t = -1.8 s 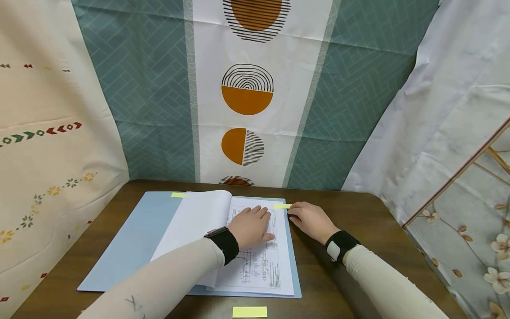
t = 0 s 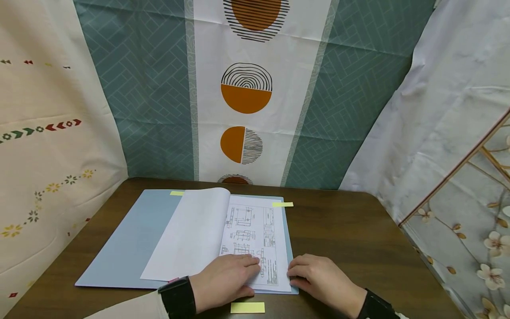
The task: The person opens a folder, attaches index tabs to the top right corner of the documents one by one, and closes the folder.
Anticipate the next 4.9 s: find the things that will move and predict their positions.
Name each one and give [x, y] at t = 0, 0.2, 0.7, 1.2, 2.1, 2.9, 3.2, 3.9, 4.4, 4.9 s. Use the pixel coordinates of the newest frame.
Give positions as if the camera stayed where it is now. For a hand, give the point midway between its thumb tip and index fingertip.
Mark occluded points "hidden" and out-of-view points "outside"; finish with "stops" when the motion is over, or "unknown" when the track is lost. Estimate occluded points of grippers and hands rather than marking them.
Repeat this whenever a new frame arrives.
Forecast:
white technical drawing sheet: [254, 239] [254, 239] [254, 239] [254, 238] [250, 226] [220, 219] [208, 221] [194, 229] [192, 230] [188, 231]
left hand: [255, 286] [255, 287] [254, 286] [254, 278] [243, 243] [201, 246] [192, 254] [204, 260] [238, 267] [233, 266]

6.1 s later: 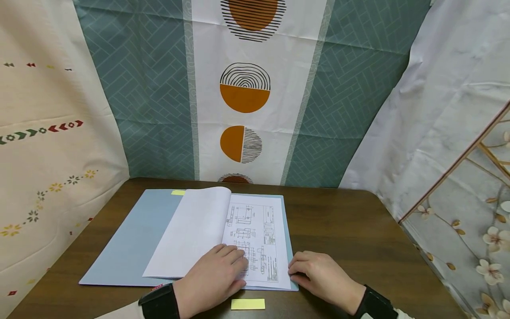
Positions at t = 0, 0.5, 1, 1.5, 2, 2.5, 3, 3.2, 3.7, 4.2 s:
pad of yellow index tabs: [248, 304] [248, 304] [248, 304] [248, 304] [252, 304] [255, 299] [254, 302] [256, 289] [255, 259] [257, 247]
left hand: [243, 277] [247, 302] [242, 306] [241, 305] [240, 303] [245, 302] [244, 303] [247, 292] [247, 263] [249, 252]

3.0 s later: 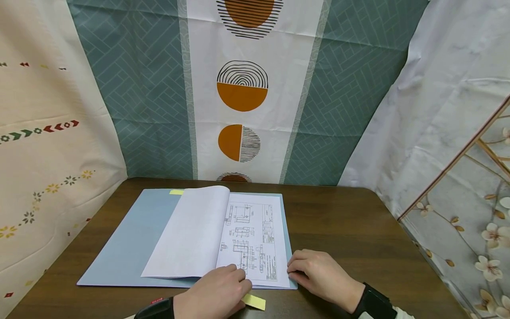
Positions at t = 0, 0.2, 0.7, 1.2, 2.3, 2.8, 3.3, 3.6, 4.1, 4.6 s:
pad of yellow index tabs: [253, 301] [255, 288] [254, 258] [256, 246] [257, 250] [258, 251] [259, 253] stops
left hand: [243, 302] [246, 291] [245, 263] [247, 251] [251, 256] [252, 256] [253, 257] stops
right hand: [287, 278] [286, 278] [284, 274] [271, 255] [265, 254] [269, 252] [270, 252] [269, 251] [266, 252] [264, 254]

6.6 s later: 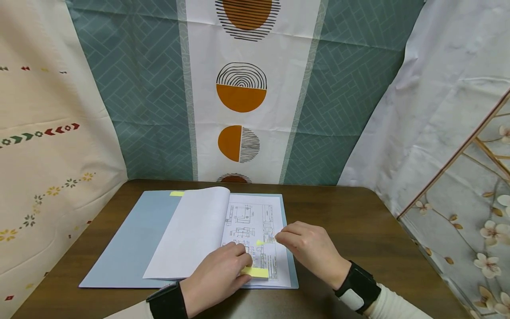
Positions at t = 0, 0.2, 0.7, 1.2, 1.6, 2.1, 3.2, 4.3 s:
pad of yellow index tabs: [255, 272] [256, 285] [256, 298] stops
yellow index tab: [264, 242] [264, 242] [265, 241] [265, 240] [268, 237] [273, 231] [278, 201] [280, 201]
left hand: [248, 278] [250, 289] [249, 301] [248, 303] [249, 297] [242, 264] [243, 261] [244, 260]
right hand: [276, 244] [276, 244] [276, 245] [276, 244] [279, 241] [282, 230] [283, 197] [285, 203]

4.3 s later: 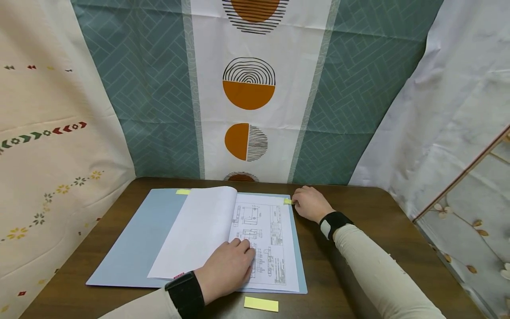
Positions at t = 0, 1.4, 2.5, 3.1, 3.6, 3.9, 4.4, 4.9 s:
left hand: [251, 262] [278, 230] [286, 216] [286, 215] [283, 213] [282, 212] [281, 211] [277, 213]

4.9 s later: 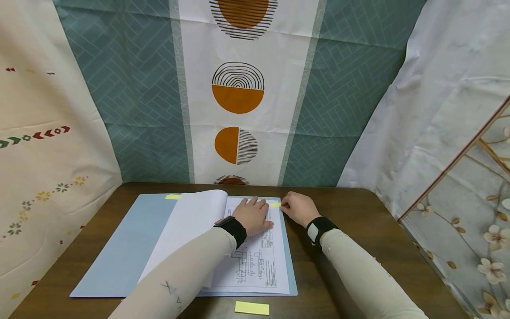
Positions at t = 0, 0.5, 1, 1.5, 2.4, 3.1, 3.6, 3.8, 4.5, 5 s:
left hand: [268, 215] [263, 238] [259, 261] [256, 281] [255, 288] [257, 287] [253, 285] [250, 279] [253, 278] [251, 274]
right hand: [279, 209] [278, 225] [278, 250] [281, 272] [286, 286] stops

